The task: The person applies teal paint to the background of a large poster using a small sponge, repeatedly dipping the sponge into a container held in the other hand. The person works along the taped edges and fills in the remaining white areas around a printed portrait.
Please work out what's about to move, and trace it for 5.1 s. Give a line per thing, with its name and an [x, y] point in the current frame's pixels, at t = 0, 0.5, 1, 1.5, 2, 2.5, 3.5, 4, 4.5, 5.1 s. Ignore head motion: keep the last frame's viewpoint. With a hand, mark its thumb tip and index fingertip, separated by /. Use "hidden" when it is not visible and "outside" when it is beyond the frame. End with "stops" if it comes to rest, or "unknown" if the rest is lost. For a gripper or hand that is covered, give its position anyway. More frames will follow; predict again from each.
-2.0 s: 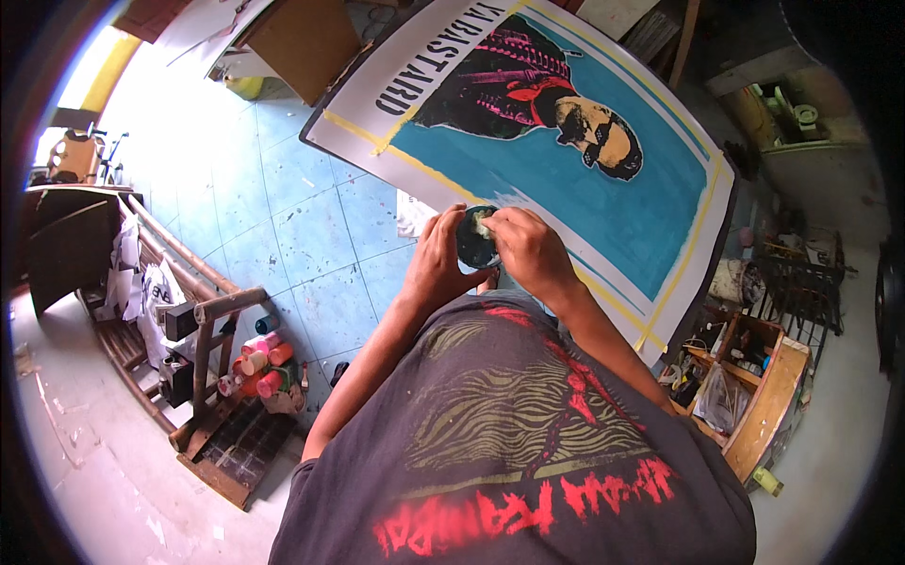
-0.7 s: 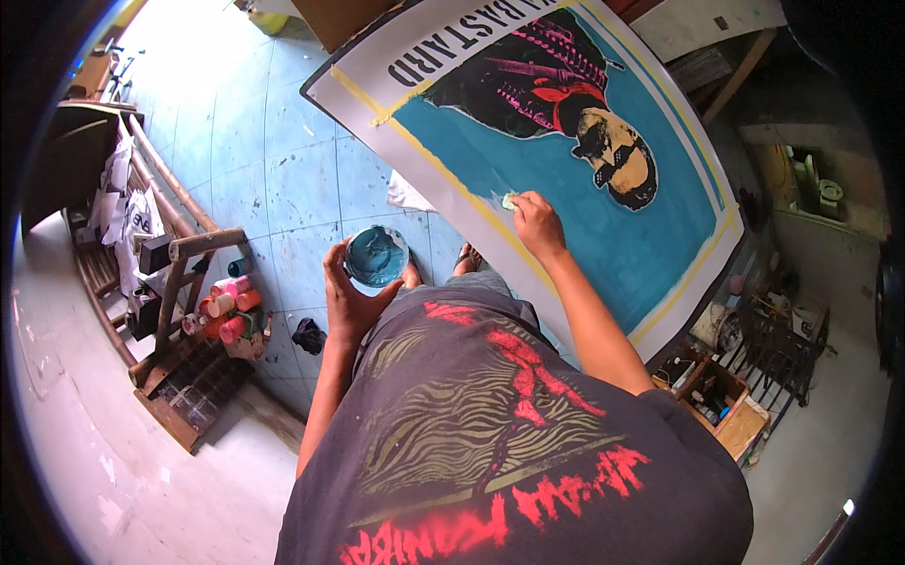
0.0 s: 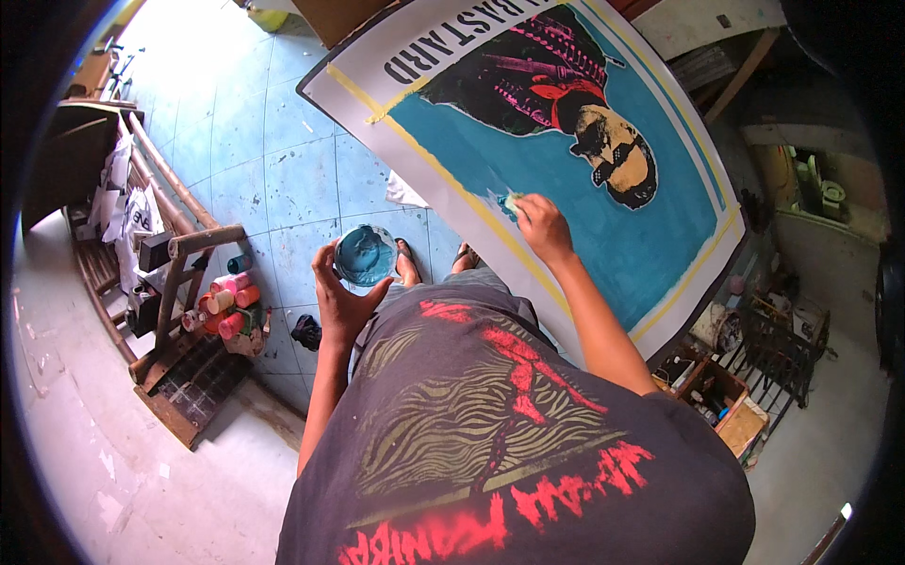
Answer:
round container of teal paint: [365, 256] [357, 264] [354, 268] [353, 267] [368, 263] [371, 265] [352, 286] [347, 284] [348, 277] [347, 276]
small pale sponge: [512, 203] [496, 176] [497, 173] [515, 215] [548, 245] [518, 202] [477, 190] [480, 194] [477, 189] [470, 170]
left hand: [386, 281]/[332, 244] [380, 286]/[323, 252] [377, 289]/[320, 258] [378, 289]/[321, 256] [389, 285]/[334, 249] [394, 289]/[338, 252] [377, 304]/[318, 278] [374, 303]/[315, 276] stops
right hand: [522, 212]/[516, 203] [500, 185]/[496, 177] [504, 179]/[499, 174] [525, 223]/[519, 215] [554, 258]/[549, 249] [525, 215]/[521, 205] [484, 197]/[479, 192] [487, 203]/[483, 198] [485, 198]/[479, 191] [478, 178]/[473, 174]

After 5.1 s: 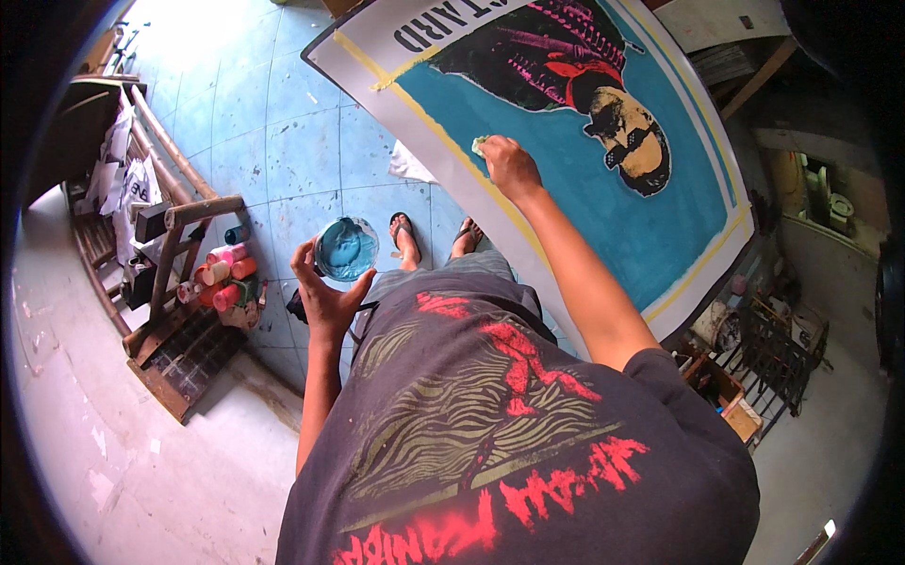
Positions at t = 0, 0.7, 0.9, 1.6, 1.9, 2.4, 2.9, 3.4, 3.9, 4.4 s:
small pale sponge: [479, 145] [496, 180] [501, 180] [537, 210] [499, 164] [496, 136] [504, 140] [512, 171] [499, 154] [508, 161]
right hand: [487, 154]/[482, 149] [509, 186]/[501, 179] [512, 190]/[505, 183] [546, 224]/[542, 213] [508, 174]/[501, 166] [505, 144]/[499, 137] [511, 148]/[506, 141] [519, 176]/[513, 170] [505, 164]/[499, 158] [517, 162]/[511, 158]

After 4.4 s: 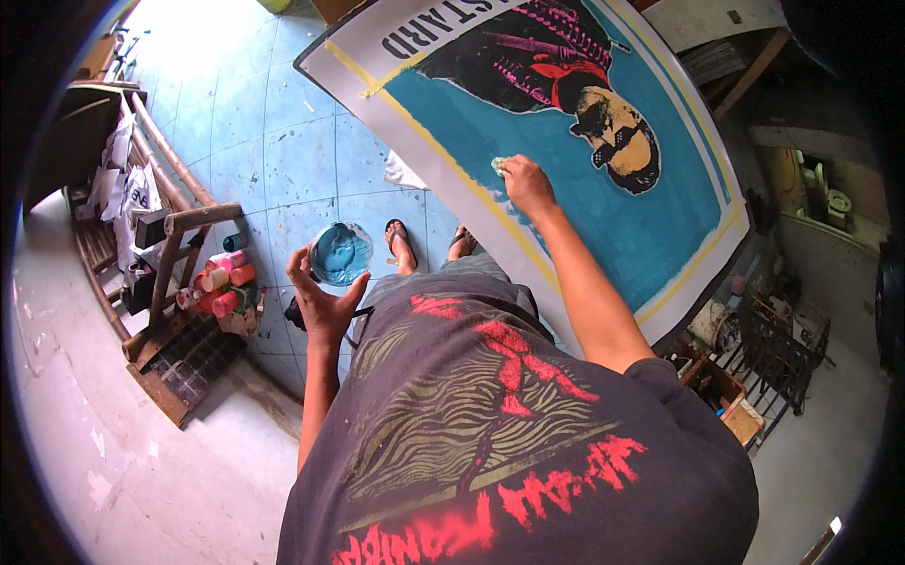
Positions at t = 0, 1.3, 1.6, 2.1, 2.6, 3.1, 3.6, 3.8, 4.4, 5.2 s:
round container of teal paint: [341, 254] [361, 280] [361, 290] [355, 361] [375, 352] [376, 356] [383, 363] [384, 368] [383, 361] [384, 358]
small pale sponge: [499, 165] [528, 211] [547, 231] [509, 163] [585, 282] [509, 202] [499, 173] [476, 160] [532, 212] [564, 261]
left hand: [366, 276]/[304, 246] [388, 297]/[327, 274] [385, 307]/[325, 288] [379, 369]/[326, 360] [399, 359]/[344, 352] [401, 364]/[344, 359] [408, 368]/[351, 367] [411, 371]/[354, 373] [410, 366]/[353, 368] [406, 364]/[353, 365]
right hand: [508, 165]/[503, 162] [536, 215]/[530, 211] [554, 238]/[547, 232] [513, 166]/[510, 164] [590, 287]/[582, 283] [521, 211]/[517, 209] [507, 176]/[503, 175] [482, 161]/[478, 162] [542, 214]/[537, 215] [574, 260]/[568, 261]

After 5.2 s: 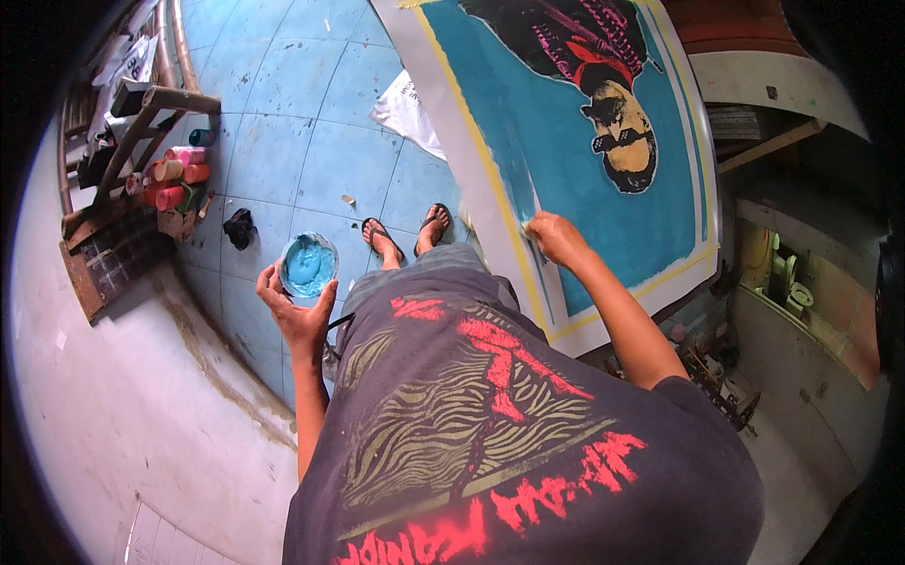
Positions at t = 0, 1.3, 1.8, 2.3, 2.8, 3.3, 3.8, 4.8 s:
round container of teal paint: [308, 266] [303, 278] [305, 275] [306, 267] [304, 276] [305, 268] [304, 267] [417, 206]
small pale sponge: [526, 229] [506, 111] [473, 78] [519, 194] [480, 125] [512, 173] [526, 214] [467, 201]
left hand: [330, 280]/[272, 263] [328, 291]/[270, 279] [329, 288]/[270, 275] [331, 282]/[271, 267] [329, 288]/[268, 274] [331, 283]/[270, 265] [331, 284]/[272, 263] [430, 246]/[391, 172]
right hand: [537, 231]/[530, 230] [513, 112]/[507, 112] [478, 76]/[473, 76] [526, 189]/[523, 191] [484, 125]/[482, 123] [520, 171]/[515, 168] [532, 210]/[529, 210] [484, 210]/[476, 196]

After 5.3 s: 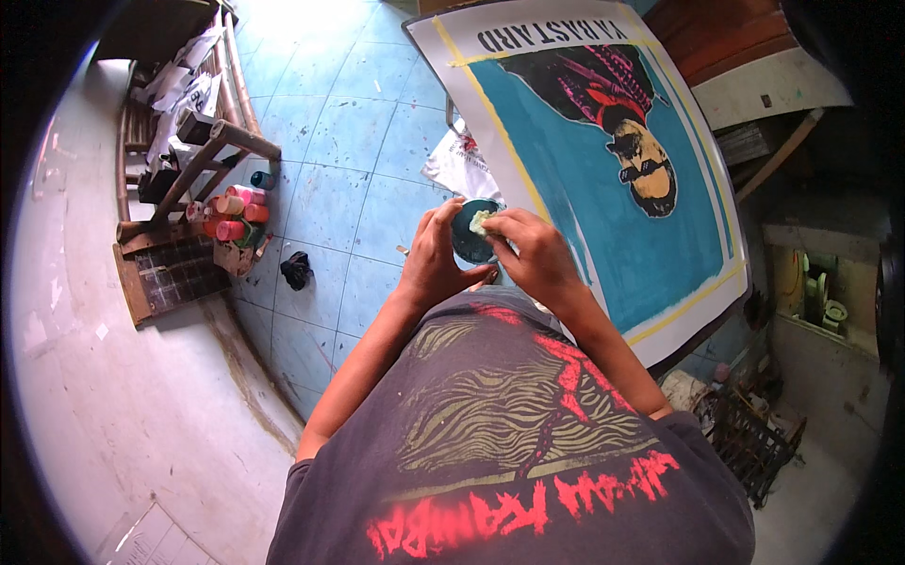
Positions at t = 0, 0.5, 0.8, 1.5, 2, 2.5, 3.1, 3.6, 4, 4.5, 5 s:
round container of teal paint: [477, 232] [419, 245] [393, 269] [396, 270] [393, 268] [391, 262] [392, 266] [393, 266] stops
small pale sponge: [481, 222] [552, 180] [539, 161] [528, 170] [515, 147] [556, 238] [559, 241] [554, 212] [583, 297] [557, 247] [567, 246]
left hand: [488, 267]/[460, 200] [439, 274]/[393, 226] [416, 291]/[361, 256] [421, 288]/[363, 259] [418, 288]/[362, 257] [415, 281]/[361, 252] [413, 285]/[360, 254] [412, 287]/[361, 252] [416, 284]/[368, 248] stops
right hand: [494, 238]/[490, 225] [564, 182]/[560, 179] [545, 167]/[546, 160] [536, 174]/[533, 170] [520, 151]/[516, 147] [564, 240]/[560, 238] [564, 248]/[563, 247] [557, 218]/[555, 213] [586, 298]/[584, 296] [560, 256]/[558, 249] [568, 256]/[568, 244]

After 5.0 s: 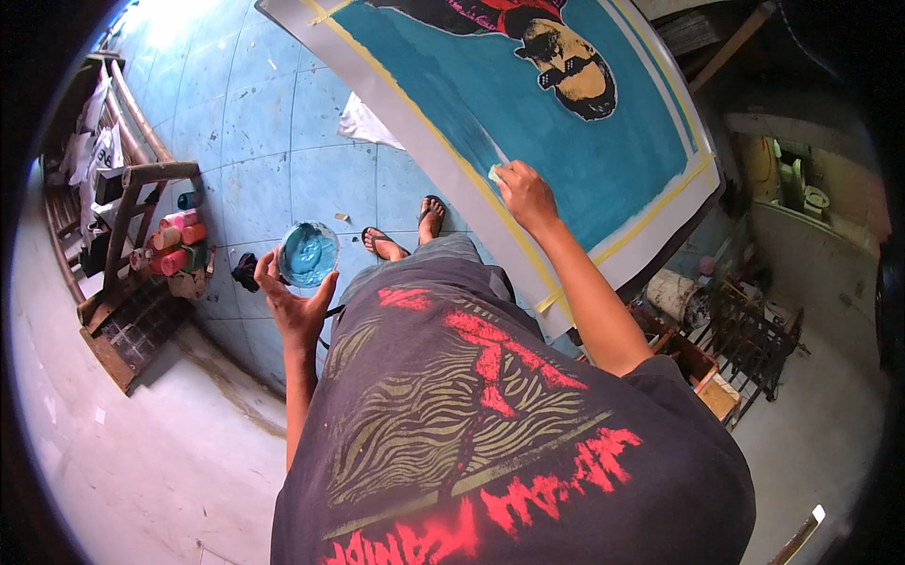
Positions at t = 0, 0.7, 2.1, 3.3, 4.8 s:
round container of teal paint: [307, 254] [438, 233] [340, 238] [352, 211] [325, 254]
small pale sponge: [496, 174] [549, 178] [481, 131] [462, 120] [458, 81]
left hand: [332, 272]/[273, 252] [432, 260]/[457, 188] [356, 270]/[298, 206] [378, 242]/[305, 184] [354, 273]/[281, 240]
right hand: [500, 184]/[497, 171] [549, 185]/[554, 174] [482, 139]/[481, 128] [470, 124]/[466, 118] [467, 81]/[465, 81]

